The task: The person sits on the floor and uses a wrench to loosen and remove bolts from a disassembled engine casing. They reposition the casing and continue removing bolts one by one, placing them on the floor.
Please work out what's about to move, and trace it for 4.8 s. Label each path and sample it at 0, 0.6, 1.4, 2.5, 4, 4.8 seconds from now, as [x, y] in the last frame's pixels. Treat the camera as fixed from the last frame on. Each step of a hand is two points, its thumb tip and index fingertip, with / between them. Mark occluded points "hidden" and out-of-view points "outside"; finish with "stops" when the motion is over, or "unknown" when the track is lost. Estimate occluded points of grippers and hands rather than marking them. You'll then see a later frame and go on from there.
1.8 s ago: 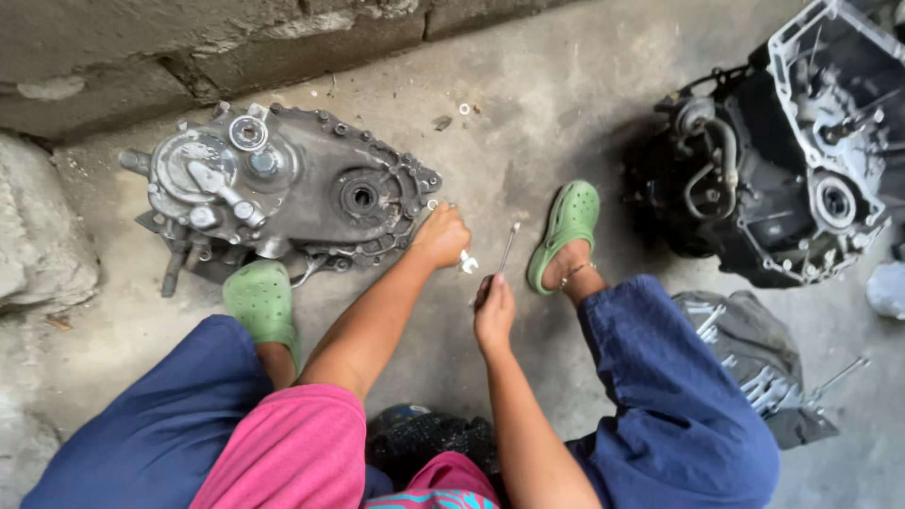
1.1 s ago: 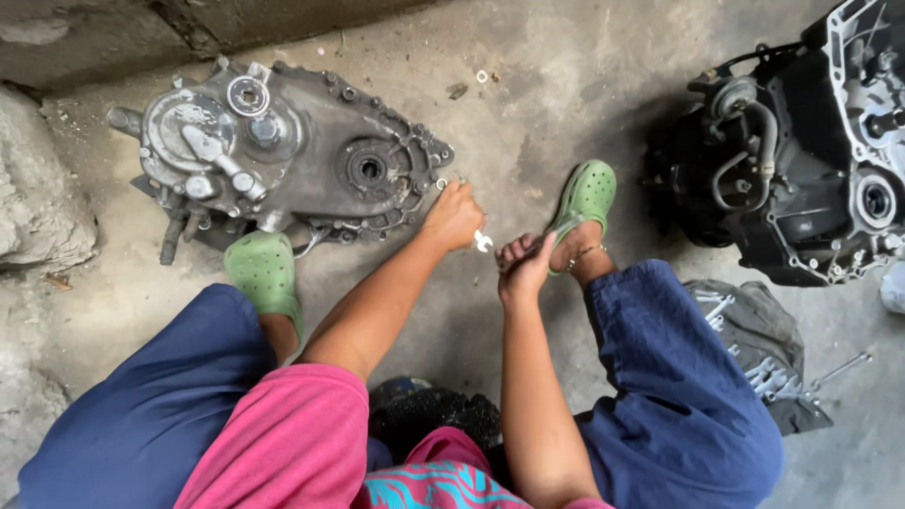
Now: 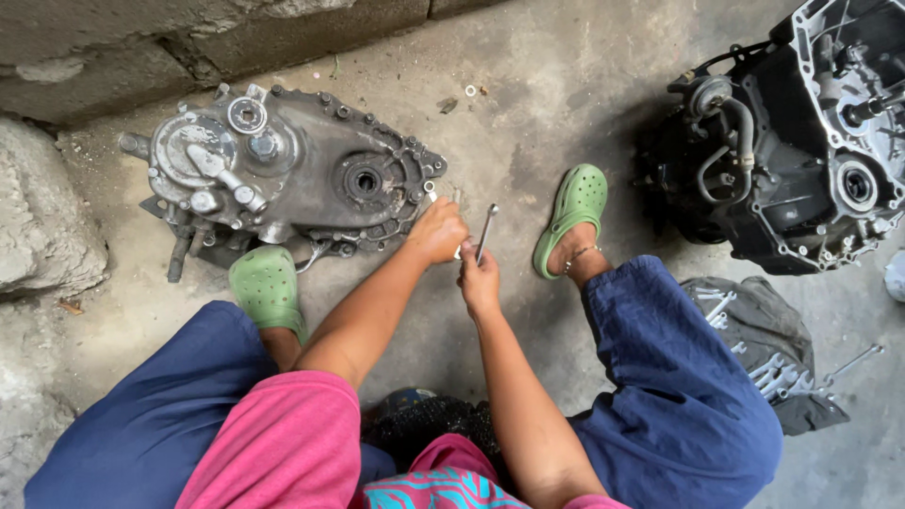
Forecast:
larger silver combination wrench: [445, 219] [446, 221] [464, 213] [452, 209] stops
slim silver combination wrench: [484, 238] [486, 242] [515, 221] [498, 220] [511, 248] [514, 235]
left hand: [463, 244]/[455, 240] [475, 236]/[461, 236] [488, 224]/[486, 220] [470, 235]/[469, 229] stops
right hand: [466, 243]/[463, 255] [469, 244]/[463, 257] [500, 224]/[495, 231] [483, 223]/[479, 234] [505, 251]/[516, 271] [503, 236]/[523, 245]

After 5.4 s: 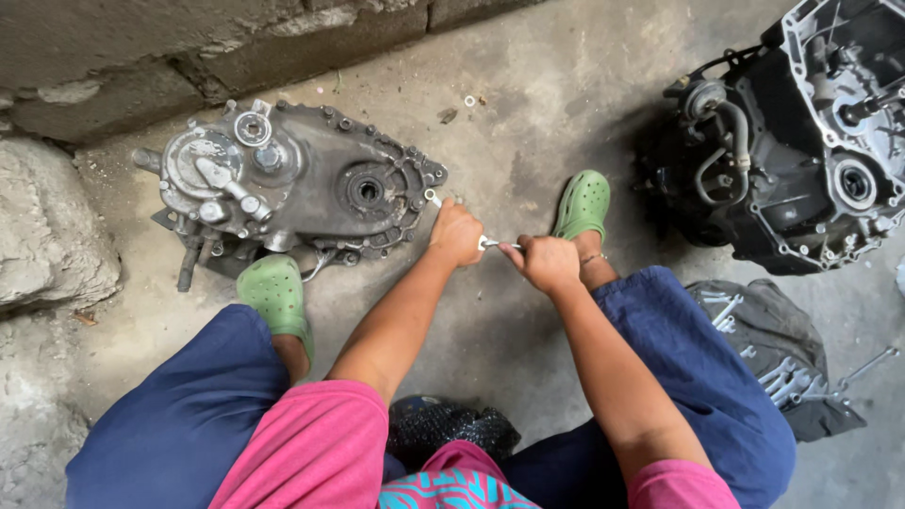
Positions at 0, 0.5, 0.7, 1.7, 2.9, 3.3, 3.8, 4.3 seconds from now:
slim silver combination wrench: [513, 246] [514, 244] [513, 244] [526, 246] [507, 215] [516, 240] [508, 253] [517, 252]
left hand: [477, 246]/[469, 240] [479, 247]/[469, 240] [479, 244]/[468, 240] [479, 237]/[468, 231] [485, 245]/[475, 220] [484, 241]/[473, 222] [473, 243]/[473, 219] [470, 241]/[472, 214]
right hand: [501, 247]/[523, 254] [500, 246]/[524, 254] [499, 244]/[524, 252] [511, 239]/[529, 253] [507, 227]/[526, 210] [507, 247]/[529, 248] [513, 259]/[520, 265] [511, 251]/[531, 264]

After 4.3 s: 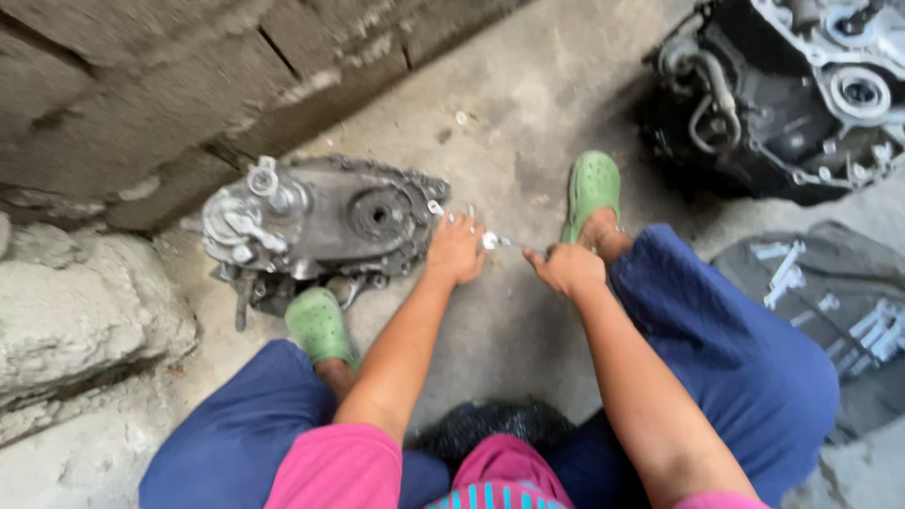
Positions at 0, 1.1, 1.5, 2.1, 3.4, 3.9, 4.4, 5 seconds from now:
left hand: [487, 253]/[483, 227] [494, 251]/[482, 231] [492, 251]/[482, 230] [492, 254]/[481, 233] [492, 257]/[480, 239] [488, 246]/[481, 243] [501, 231]/[487, 232] [498, 242]/[481, 237]

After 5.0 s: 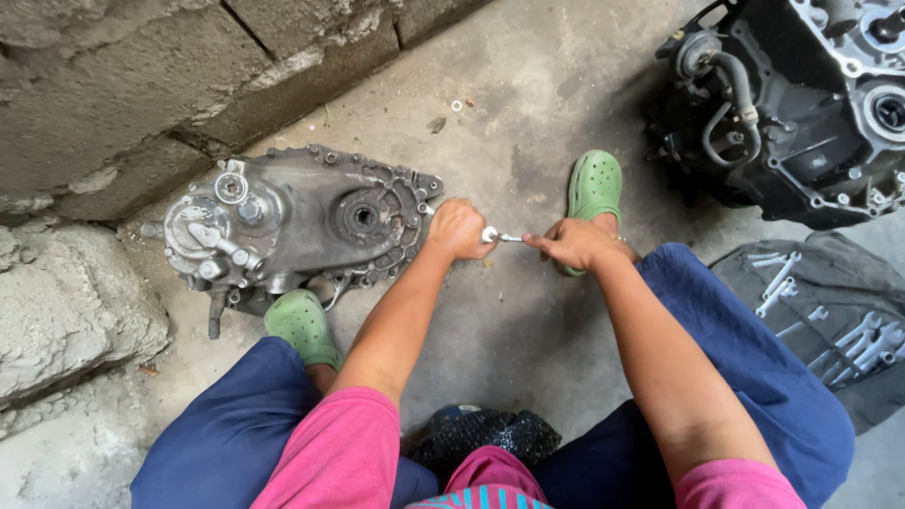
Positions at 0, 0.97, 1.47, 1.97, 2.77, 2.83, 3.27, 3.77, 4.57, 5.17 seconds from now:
slim silver combination wrench: [526, 240] [523, 246] [536, 243] [534, 233] [513, 221] [514, 222] [504, 221] [497, 231] [511, 235] [515, 254]
left hand: [492, 240]/[474, 233] [496, 229]/[476, 233] [476, 234]/[474, 235] [498, 253]/[476, 237] [488, 241]/[487, 234] [488, 242]/[486, 235] [481, 239]/[479, 233] [475, 249]/[471, 244] [475, 247]/[474, 243] [485, 258]/[474, 235]
right hand: [525, 239]/[547, 259] [518, 245]/[539, 265] [528, 240]/[544, 264] [526, 232]/[536, 251] [501, 235]/[506, 243] [502, 235]/[507, 244] [492, 232]/[501, 243] [488, 241]/[493, 251] [510, 238]/[512, 248] [515, 255]/[530, 273]

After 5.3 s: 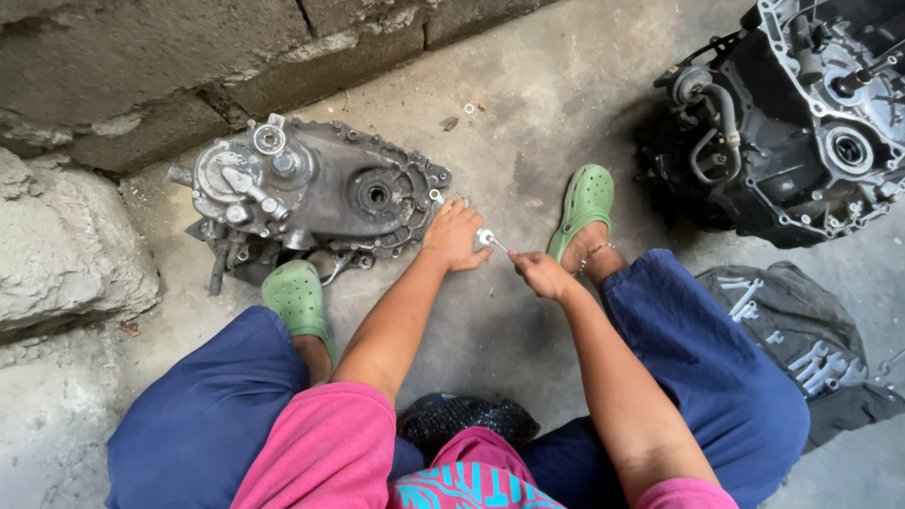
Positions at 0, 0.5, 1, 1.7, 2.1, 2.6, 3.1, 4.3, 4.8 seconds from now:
slim silver combination wrench: [511, 254] [509, 257] [507, 256] [511, 252] [513, 244] [518, 237] [530, 240] [494, 263] [494, 261]
left hand: [489, 253]/[478, 226] [491, 250]/[478, 223] [492, 249]/[477, 223] [496, 245]/[476, 222] [496, 245]/[477, 223] [491, 251]/[475, 223] [491, 248]/[476, 224] [477, 244]/[477, 223] [475, 236]/[478, 225]
right hand: [512, 252]/[520, 277] [506, 256]/[516, 285] [506, 251]/[514, 281] [508, 253]/[525, 275] [508, 246]/[528, 255] [508, 239]/[533, 244] [518, 237]/[539, 253] [488, 277]/[494, 263] [489, 270]/[499, 251]

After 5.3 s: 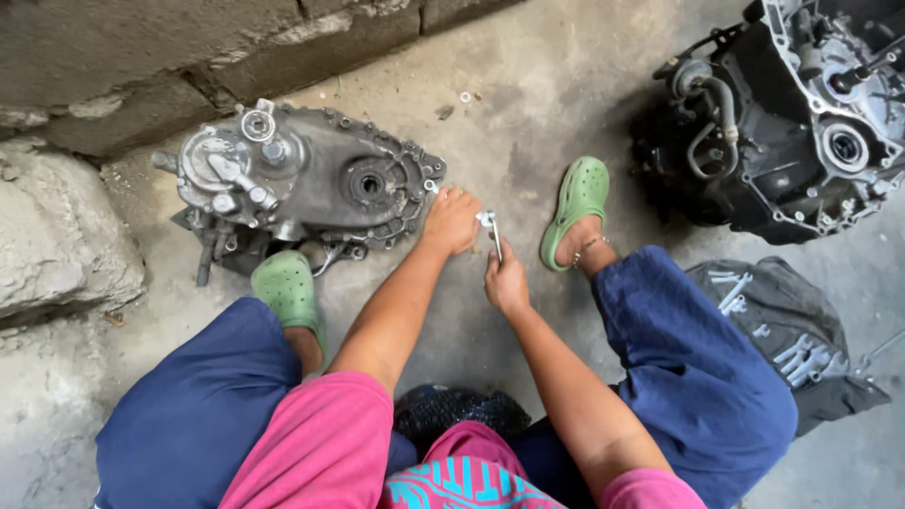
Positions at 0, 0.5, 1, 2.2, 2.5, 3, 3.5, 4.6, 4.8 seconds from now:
larger silver combination wrench: [457, 202] [459, 209] [458, 209] [460, 213] [463, 214] [467, 207] [457, 190] [458, 150] [456, 150]
slim silver combination wrench: [498, 245] [498, 246] [498, 246] [498, 244] [499, 243] [505, 236] [496, 218] [502, 174] [501, 172]
left hand: [480, 224]/[477, 214] [483, 223]/[477, 223] [496, 211]/[477, 221] [480, 221]/[478, 225] [484, 223]/[481, 227] [488, 214]/[486, 217] [428, 189]/[408, 166] [291, 149]/[232, 115] [279, 149]/[223, 122]
right hand: [492, 253]/[496, 237] [495, 249]/[496, 237] [495, 247]/[495, 237] [490, 252]/[496, 255] [493, 250]/[498, 255] [497, 239]/[503, 244] [489, 224]/[496, 230] [493, 171]/[500, 178] [493, 176]/[501, 184]

